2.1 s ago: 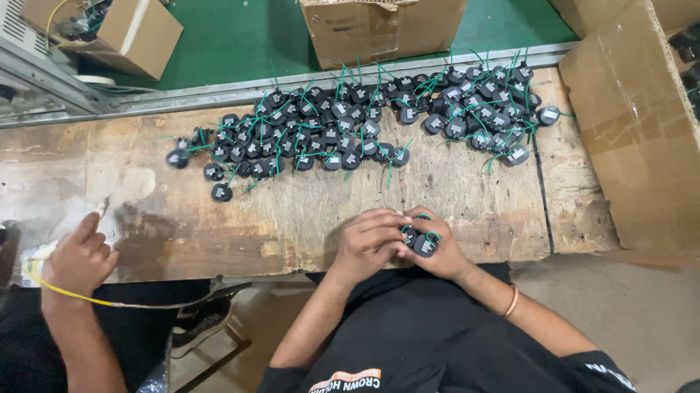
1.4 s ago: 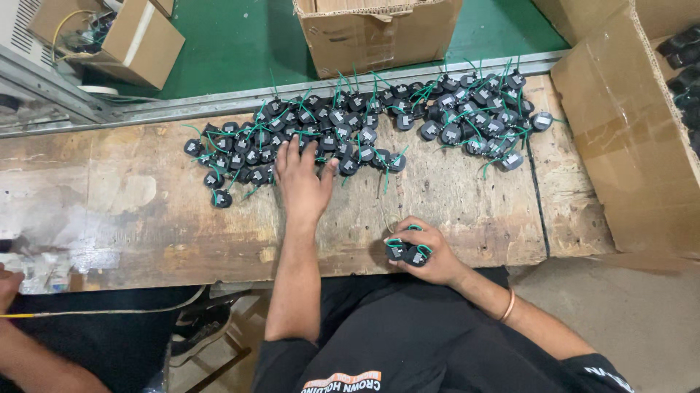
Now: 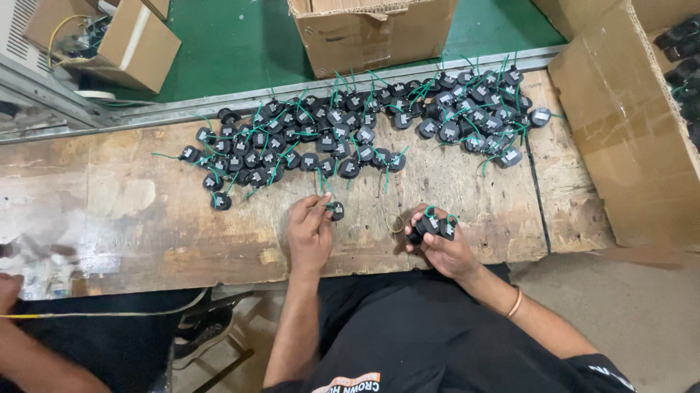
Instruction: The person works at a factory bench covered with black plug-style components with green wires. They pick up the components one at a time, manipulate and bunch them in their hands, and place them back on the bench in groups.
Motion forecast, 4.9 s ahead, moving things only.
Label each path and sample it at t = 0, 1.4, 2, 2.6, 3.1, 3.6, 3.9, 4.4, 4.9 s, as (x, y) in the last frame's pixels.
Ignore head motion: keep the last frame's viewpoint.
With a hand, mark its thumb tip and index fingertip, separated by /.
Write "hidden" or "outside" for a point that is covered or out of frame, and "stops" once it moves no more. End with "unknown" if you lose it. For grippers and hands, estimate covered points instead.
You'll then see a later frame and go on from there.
bunch of black components with green wires: (431, 227) (428, 236) (424, 226) (423, 228) (424, 225) (424, 224) (415, 227) (411, 230) (420, 232)
black component with green wire: (336, 211) (329, 211) (329, 215) (405, 241) hidden hidden hidden hidden hidden
black component with green wire: (310, 162) (310, 162) (310, 162) (310, 162) (310, 162) (310, 162) (307, 163) (393, 242) hidden
left hand: (328, 212)/(327, 197) (407, 237)/(395, 233) (341, 205)/(327, 190) (403, 227)/(398, 221) (402, 242)/(394, 234) (347, 201)/(349, 193) (308, 180)/(317, 168) (387, 225)/(385, 218) (403, 226)/(408, 219)
right hand: (428, 237)/(419, 220) (417, 249)/(414, 225) (427, 234)/(418, 206) (415, 251)/(411, 211) (415, 247)/(418, 208) (425, 237)/(422, 207) (428, 233)/(410, 203) (418, 248)/(401, 203) (418, 243)/(400, 205)

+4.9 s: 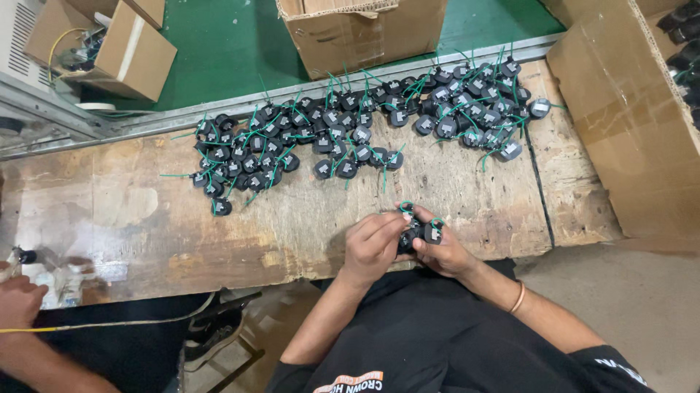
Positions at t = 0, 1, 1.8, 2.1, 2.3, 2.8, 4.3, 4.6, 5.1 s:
bunch of black components with green wires: (417, 231) (415, 228) (415, 224) (448, 208) (518, 177) hidden hidden hidden hidden
black component with green wire: (323, 169) (323, 169) (323, 169) (323, 169) (323, 169) (323, 169) (410, 243) (405, 237) (407, 245)
left hand: (399, 226)/(403, 219) (395, 233)/(396, 234) (341, 210)/(333, 203) (318, 201)/(311, 194) (321, 200)/(312, 193) (323, 196)/(312, 185) (403, 229)/(403, 222) (400, 240)/(390, 232) (329, 173)/(311, 156)
right hand: (416, 243)/(398, 205) (422, 236)/(408, 204) (426, 234)/(412, 197) (449, 223)/(447, 180) (523, 196)/(529, 148) outside (402, 255)/(395, 229) (398, 251)/(397, 233) (399, 255)/(393, 237)

